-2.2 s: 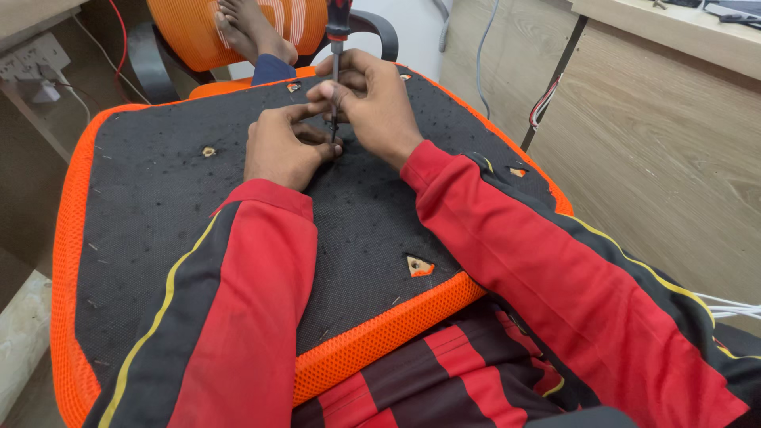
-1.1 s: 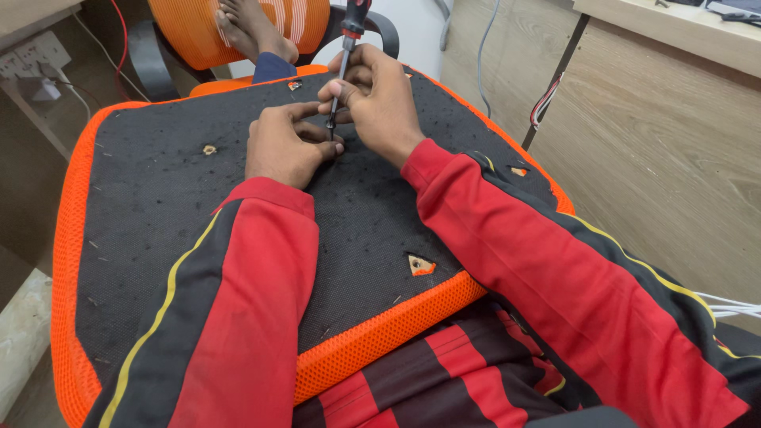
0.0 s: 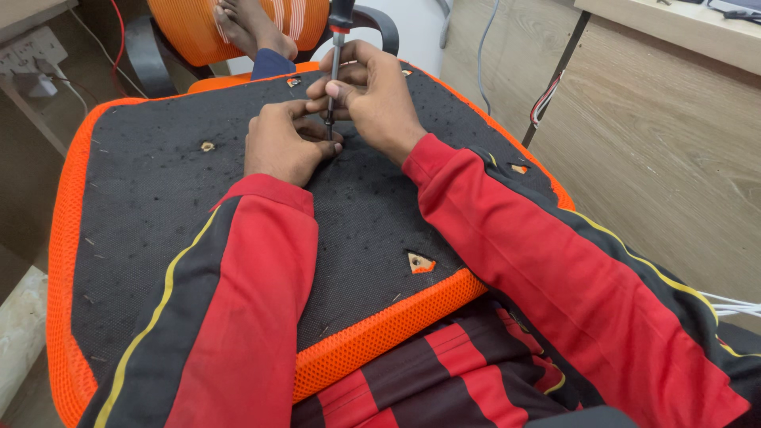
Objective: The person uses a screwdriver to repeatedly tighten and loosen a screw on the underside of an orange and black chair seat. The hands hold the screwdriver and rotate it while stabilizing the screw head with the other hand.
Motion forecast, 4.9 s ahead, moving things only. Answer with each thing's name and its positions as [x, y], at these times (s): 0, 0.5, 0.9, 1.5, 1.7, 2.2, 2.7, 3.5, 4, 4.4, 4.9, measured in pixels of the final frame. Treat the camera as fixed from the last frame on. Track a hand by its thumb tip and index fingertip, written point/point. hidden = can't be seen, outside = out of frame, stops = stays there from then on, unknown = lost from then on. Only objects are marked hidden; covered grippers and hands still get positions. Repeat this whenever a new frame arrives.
red and black screwdriver: [340, 26] [342, 28] [338, 29] [339, 26] [346, 28] [358, 68] [364, 88] [359, 67] [334, 75] [329, 74] [335, 70]
left hand: [335, 148]/[328, 108] [332, 146]/[326, 107] [332, 148]/[325, 108] [332, 149]/[330, 112] [333, 149]/[327, 103] [339, 142]/[321, 123] [328, 136]/[326, 104] [285, 118]/[274, 87] [280, 114]/[293, 93] [287, 115]/[299, 100] [294, 120]/[308, 107]
right hand: [332, 81]/[323, 65] [328, 81]/[329, 68] [329, 79]/[324, 64] [334, 82]/[318, 63] [330, 77]/[326, 62] [329, 104]/[318, 75] [313, 115]/[313, 99] [320, 101]/[332, 99] [311, 115]/[322, 109] [309, 118]/[317, 112] [317, 112]/[326, 106]

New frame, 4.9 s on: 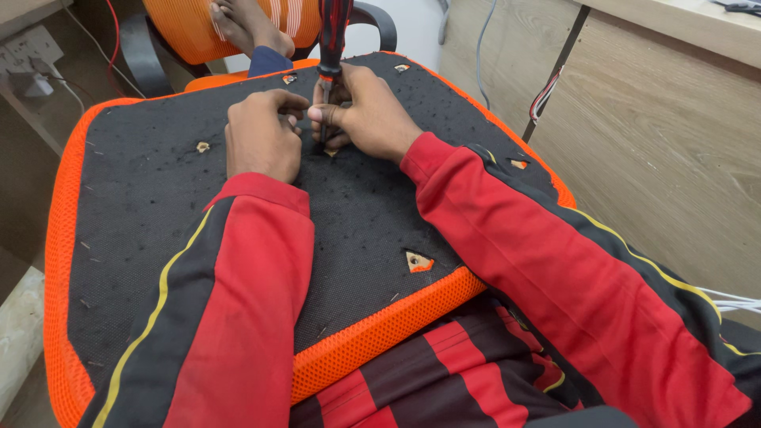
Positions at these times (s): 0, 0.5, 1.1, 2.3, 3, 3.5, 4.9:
red and black screwdriver: [329, 67] [330, 59] [327, 61] [353, 52] [369, 43] [357, 45] [370, 69]
long dark screw: hidden [307, 135] [301, 140] [315, 114] [333, 132] stops
left hand: [288, 118]/[303, 104] [303, 121]/[296, 105] [291, 143]/[308, 128] [319, 119]/[306, 111] [332, 147]/[329, 123] [335, 150]/[325, 135] [334, 151]/[323, 138]
right hand: [311, 109]/[320, 103] [321, 104]/[324, 100] [317, 115]/[326, 103] [331, 100]/[337, 96] [351, 75]/[352, 79] [350, 70]/[346, 79] [377, 88]/[364, 73]

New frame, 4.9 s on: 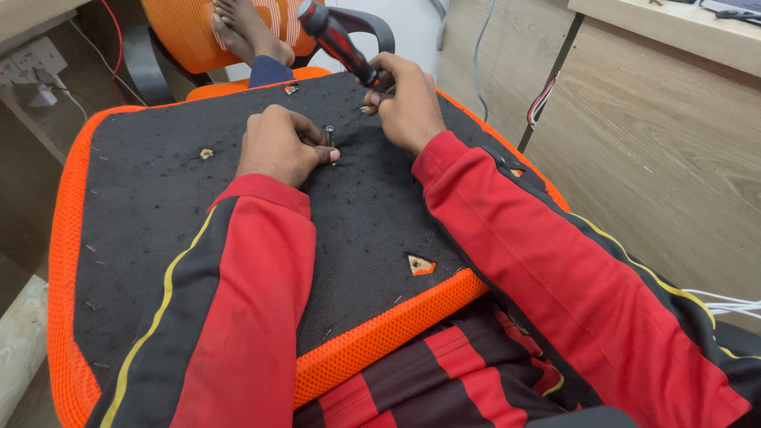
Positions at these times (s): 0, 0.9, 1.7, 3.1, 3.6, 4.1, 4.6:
red and black screwdriver: [370, 76] [369, 88] [376, 98] [379, 116] [385, 92] [376, 117] [384, 55]
right hand: [377, 95]/[364, 80] [359, 50]/[357, 96] [360, 86]/[385, 116] [353, 105]/[391, 131] [374, 59]/[373, 101] [352, 102]/[380, 134] [383, 72]/[370, 53]

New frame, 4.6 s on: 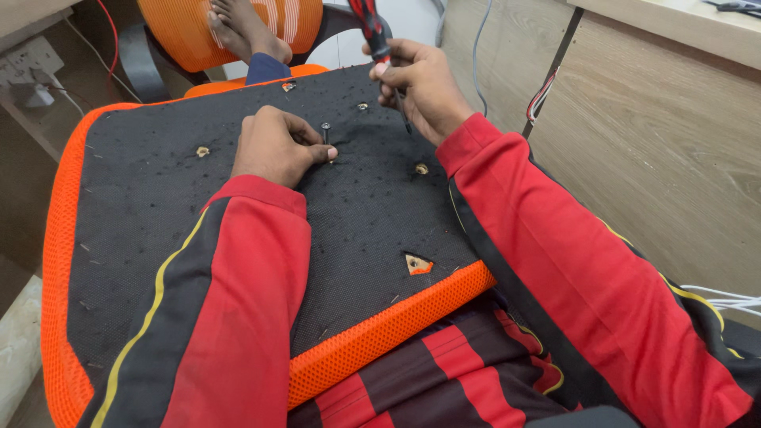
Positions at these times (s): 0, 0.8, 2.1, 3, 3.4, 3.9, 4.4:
red and black screwdriver: [379, 51] [334, 57] [347, 33] [336, 30] [343, 33] [330, 31] [326, 32]
right hand: [379, 68]/[365, 49] [345, 98]/[337, 100] [328, 79]/[333, 75] [329, 87]/[315, 65] [332, 85]/[315, 66] [328, 89]/[311, 69] [325, 88]/[319, 75]

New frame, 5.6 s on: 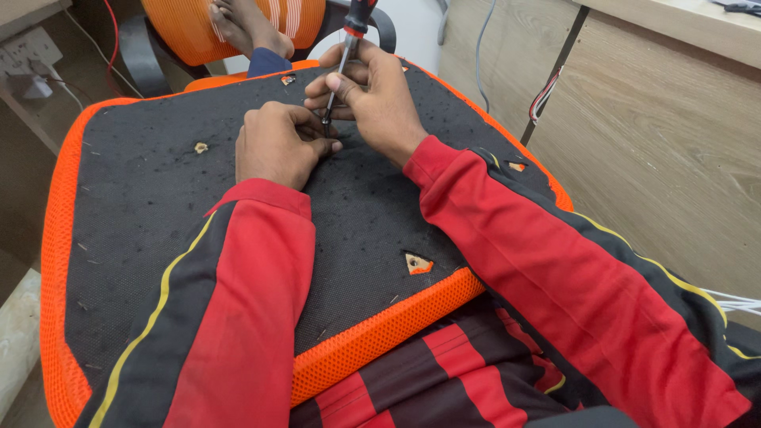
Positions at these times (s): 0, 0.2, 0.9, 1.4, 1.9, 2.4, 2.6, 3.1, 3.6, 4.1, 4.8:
red and black screwdriver: [356, 27] [352, 22] [353, 28] [348, 29] [337, 25] [328, 29] [315, 39] [336, 35] [357, 27] [349, 27] [346, 29]
left hand: [334, 146]/[323, 131] [331, 143]/[325, 130] [331, 146]/[321, 132] [321, 145]/[320, 129] [327, 148]/[321, 126] [328, 149]/[319, 113] [328, 147]/[317, 116] [334, 143]/[324, 103] [331, 142]/[319, 99] [329, 142]/[319, 101] [330, 146]/[322, 108]
right hand: [333, 75]/[326, 60] [332, 72]/[326, 59] [340, 80]/[328, 64] [332, 84]/[330, 66] [325, 88]/[328, 63] [329, 82]/[331, 67] [329, 85]/[322, 76] [333, 75]/[327, 67] [334, 67]/[336, 58] stops

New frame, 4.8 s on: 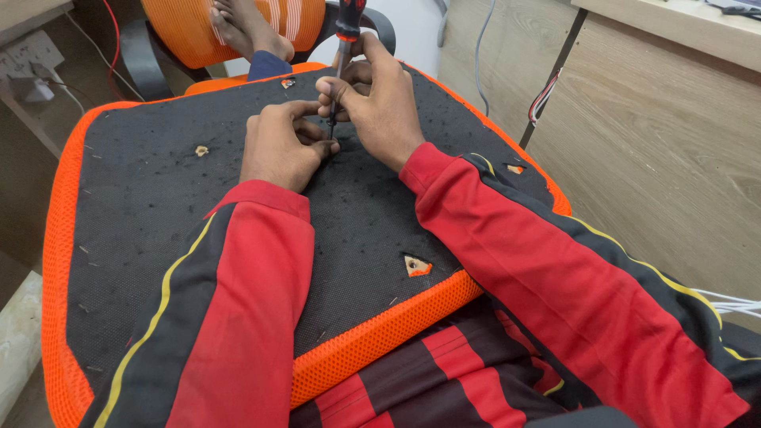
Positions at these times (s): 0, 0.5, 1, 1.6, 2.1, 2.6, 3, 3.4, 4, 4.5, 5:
red and black screwdriver: [347, 33] [344, 29] [342, 33] [343, 29] [337, 26] [349, 35] [347, 39] [344, 41] [383, 28] [367, 39] [367, 37]
left hand: [331, 149]/[323, 111] [329, 150]/[326, 107] [328, 149]/[322, 120] [327, 146]/[322, 106] [328, 146]/[324, 110] [329, 142]/[325, 114] [330, 145]/[323, 114] [334, 150]/[326, 121] [332, 139]/[329, 114] [336, 141]/[326, 129] [333, 142]/[326, 130]
right hand: [324, 78]/[340, 59] [332, 77]/[336, 61] [324, 86]/[319, 63] [322, 82]/[334, 66] [328, 80]/[335, 61] [328, 82]/[336, 60] [331, 73]/[328, 55] [339, 74]/[325, 64] [368, 45]/[359, 54] [343, 61]/[344, 66] [345, 57]/[343, 62]

